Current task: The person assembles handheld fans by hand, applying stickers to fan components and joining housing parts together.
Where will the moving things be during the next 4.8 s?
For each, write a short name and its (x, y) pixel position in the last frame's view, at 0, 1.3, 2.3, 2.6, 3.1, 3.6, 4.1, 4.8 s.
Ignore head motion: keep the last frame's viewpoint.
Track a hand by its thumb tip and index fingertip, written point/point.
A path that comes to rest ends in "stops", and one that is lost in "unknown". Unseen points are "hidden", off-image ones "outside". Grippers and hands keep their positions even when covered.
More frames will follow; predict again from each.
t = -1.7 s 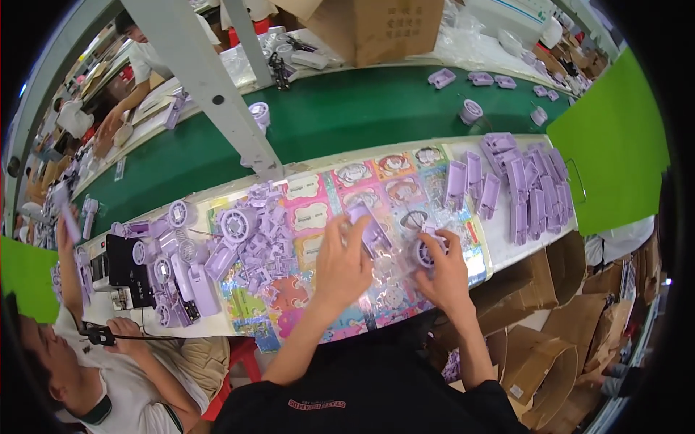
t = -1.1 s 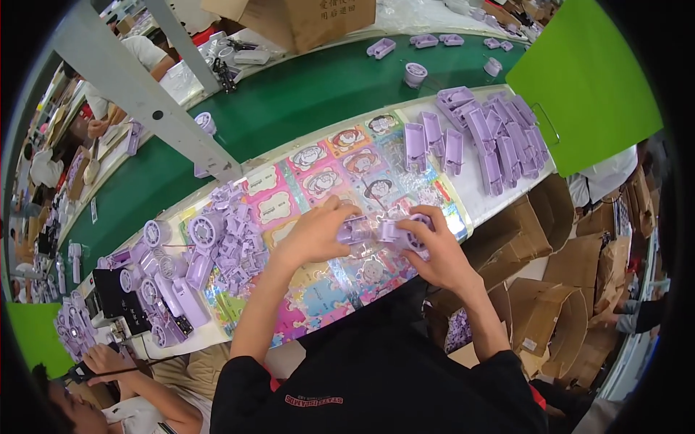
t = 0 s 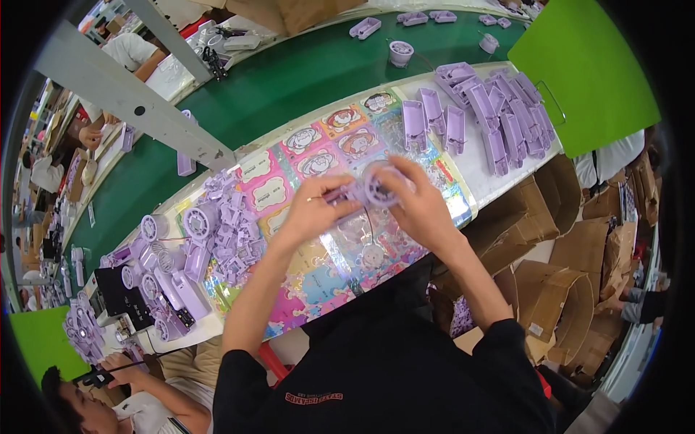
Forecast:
purple round fan head: (379, 184) (218, 94) stops
purple fan handle shell: (342, 199) (221, 126) stops
purple round fan head: (199, 221) (199, 221) (207, 219) (275, 213) (346, 186) (355, 188) (362, 163) (271, 95)
purple fan handle shell: (197, 260) (198, 256) (192, 263) (233, 253) (293, 229) (307, 225) (311, 234) (252, 156)
left hand: (359, 204)/(357, 180) (205, 263)/(196, 245) (214, 262)/(198, 248) (260, 256)/(234, 240) (313, 221)/(285, 162) (332, 218)/(308, 171) (323, 197)/(317, 163) (267, 132)/(243, 111)
right hand: (393, 202)/(382, 173) (388, 186)/(389, 177) (203, 241)/(193, 198) (260, 239)/(247, 195) (331, 213)/(318, 161) (341, 212)/(330, 160) (345, 189)/(342, 146) (289, 250)/(280, 226)

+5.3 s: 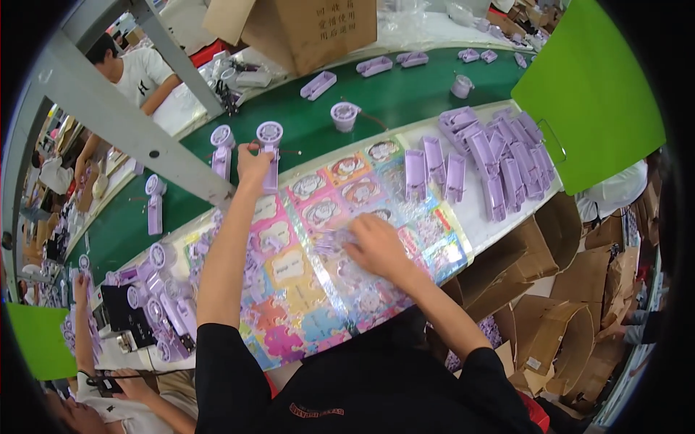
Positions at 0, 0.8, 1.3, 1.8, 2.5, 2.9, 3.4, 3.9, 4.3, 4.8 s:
purple round fan head: (269, 133) (247, 122) (247, 122) (240, 125) (388, 208) (388, 225) (401, 233) (397, 239) (391, 222) (253, 105)
purple fan handle shell: (269, 171) (250, 154) (250, 154) (245, 144) (344, 226) (342, 240) (347, 236) (344, 241) (343, 239) (252, 156)
purple round fan head: (344, 115) (337, 110) (314, 151) (306, 145) stops
left hand: (269, 154)/(254, 146) (352, 136)/(346, 117) (316, 145)/(301, 126) (255, 145)/(243, 142) (346, 246)/(351, 215) (356, 255)/(307, 175) (367, 250)/(366, 232) (364, 254)/(362, 236) (360, 248)/(361, 222) (258, 132)/(254, 132)
right hand: (345, 247)/(350, 231) (378, 221)/(378, 211) (384, 217)/(380, 205) (377, 221)/(375, 209) (370, 219)/(375, 178) (368, 242)/(381, 186) (375, 251)/(394, 181) (370, 262)/(389, 188) (367, 251)/(374, 177) (366, 219)/(364, 197)

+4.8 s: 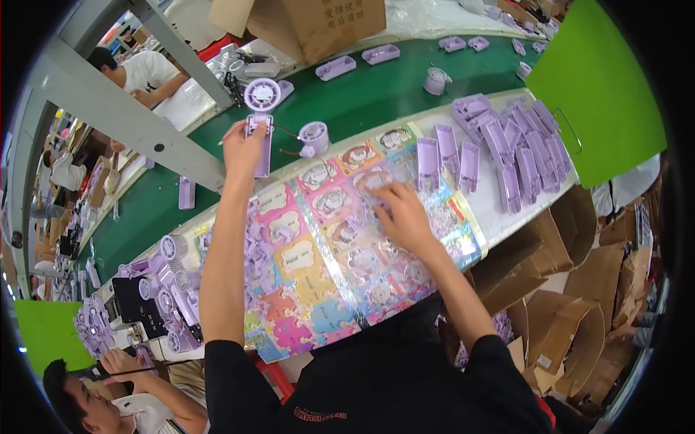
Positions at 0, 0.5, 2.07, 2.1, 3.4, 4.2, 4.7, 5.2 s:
purple round fan head: (262, 95) (233, 129) (197, 155) stops
purple fan handle shell: (261, 146) (248, 159) (210, 180) (210, 180) (210, 180) (210, 180) (210, 180) (201, 172)
purple round fan head: (314, 137) (314, 137) (314, 137) (314, 137) (314, 137) (315, 189) (314, 195) (314, 195)
purple fan handle shell: (381, 53) (381, 53) (381, 53) (381, 53) (371, 131) (338, 136) stops
pair of purple handle shells: (309, 79) (309, 79) (401, 116) (404, 121) (404, 154) stops
left hand: (267, 123)/(263, 122) (242, 141)/(233, 150) (402, 149)/(401, 113) (405, 152)/(403, 116) (380, 158)/(368, 122) (330, 203)/(312, 175) (197, 181)/(187, 183) (203, 170)/(200, 175)
right hand: (379, 211)/(376, 188) (379, 202)/(378, 190) (330, 198)/(326, 186) (329, 200)/(324, 186) (334, 197)/(328, 185) (342, 174)/(342, 165) (347, 180)/(345, 172) (353, 177)/(351, 171)

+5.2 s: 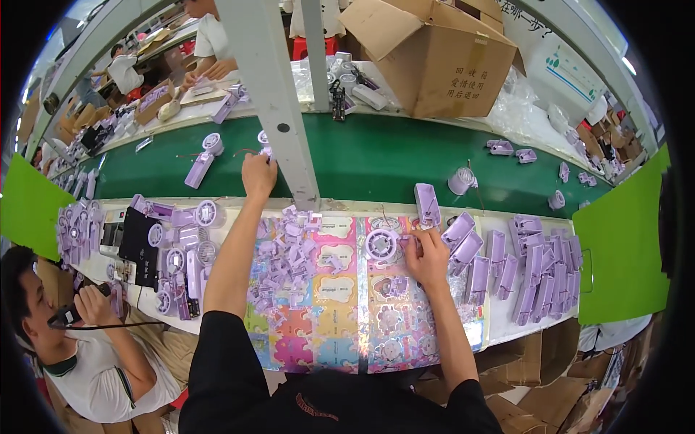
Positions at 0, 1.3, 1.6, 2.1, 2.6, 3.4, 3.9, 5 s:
purple round fan head: (264, 138) (408, 302) (423, 330) (420, 301) (432, 271) (431, 281) (457, 302) (453, 319)
purple fan handle shell: (266, 157) (360, 310) (370, 325) (373, 328) (385, 326) (386, 320) (381, 333) (369, 308)
purple fan handle shell: (427, 204) (427, 204) (427, 204) (427, 204) (427, 204) (427, 204) (427, 204) (404, 219)
left hand: (273, 158)/(267, 160) (376, 323)/(378, 300) (389, 338)/(392, 311) (387, 339)/(388, 312) (386, 337)/(396, 290) (372, 319)/(386, 297) (365, 334)/(374, 314) (395, 238)/(413, 202)
right hand: (411, 240)/(412, 234) (382, 324)/(410, 277) (391, 338)/(437, 299) (398, 324)/(418, 281) (427, 279)/(424, 268) (430, 289)/(426, 272) (465, 302)/(457, 285) (464, 317)/(463, 305)

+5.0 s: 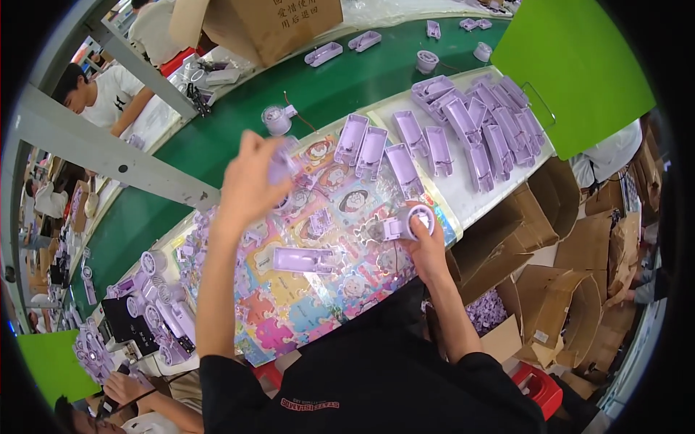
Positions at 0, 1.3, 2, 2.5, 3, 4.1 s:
purple round fan head: (417, 221) (365, 255) (354, 250) (230, 111) (199, 133) (163, 169)
purple round fan head: (276, 119) (276, 119) (276, 119) (276, 119) (276, 119) (235, 188)
purple fan handle shell: (282, 163) (324, 259) (319, 260) (235, 158) (216, 160) (178, 181)
left hand: (285, 185)/(281, 142) (347, 270)/(344, 250) (345, 263)/(342, 240) (237, 140)/(232, 141) (205, 143)/(186, 149) (262, 184)/(256, 158)
right hand: (412, 216)/(408, 204) (361, 250)/(367, 216) (353, 251)/(355, 201) (356, 226)/(364, 202) (343, 241)/(337, 218) (355, 229)/(356, 216)

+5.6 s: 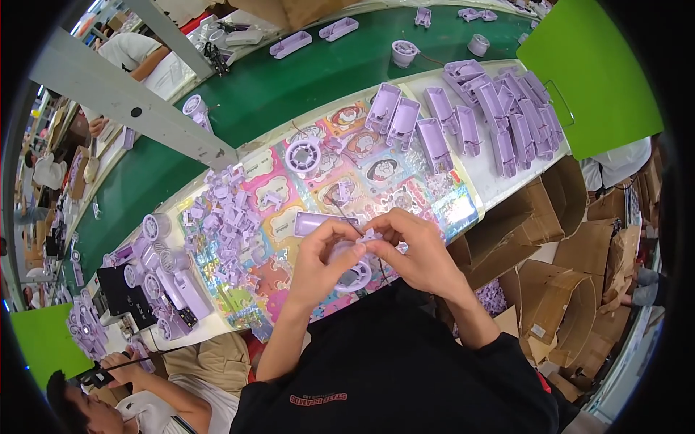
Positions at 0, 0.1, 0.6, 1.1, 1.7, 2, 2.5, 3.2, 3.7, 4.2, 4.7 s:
purple fan handle shell: (323, 225) (323, 225) (323, 225) (323, 225) (342, 238) (340, 237) (266, 190) (247, 123) (229, 123) stops
purple round fan head: (350, 268) (344, 267) (336, 289) (357, 235) (386, 235) (377, 232) (296, 140) (229, 92) (220, 100) stops
pair of purple handle shells: (314, 37) (314, 37) (314, 37) (314, 37) (314, 37) (314, 37) (314, 37) (314, 37) (277, 40) (294, 39) (332, 76)
left hand: (356, 243)/(357, 237) (356, 247)/(353, 239) (340, 267)/(340, 266) (336, 243)/(326, 200) (337, 255)/(344, 217) (347, 252)/(348, 216) (286, 180)/(278, 157) (228, 99)/(211, 99) (270, 78)/(265, 71) (311, 60)/(304, 42) (344, 112)/(324, 78)
right hand: (369, 245)/(368, 227) (364, 244)/(363, 227) (356, 281)/(353, 261) (340, 265)/(360, 216) (383, 248)/(379, 212) (387, 242)/(366, 211) (349, 212)/(345, 183) (346, 207)/(341, 191) (346, 212)/(342, 197) (346, 211)/(342, 195) (357, 199)/(357, 185)

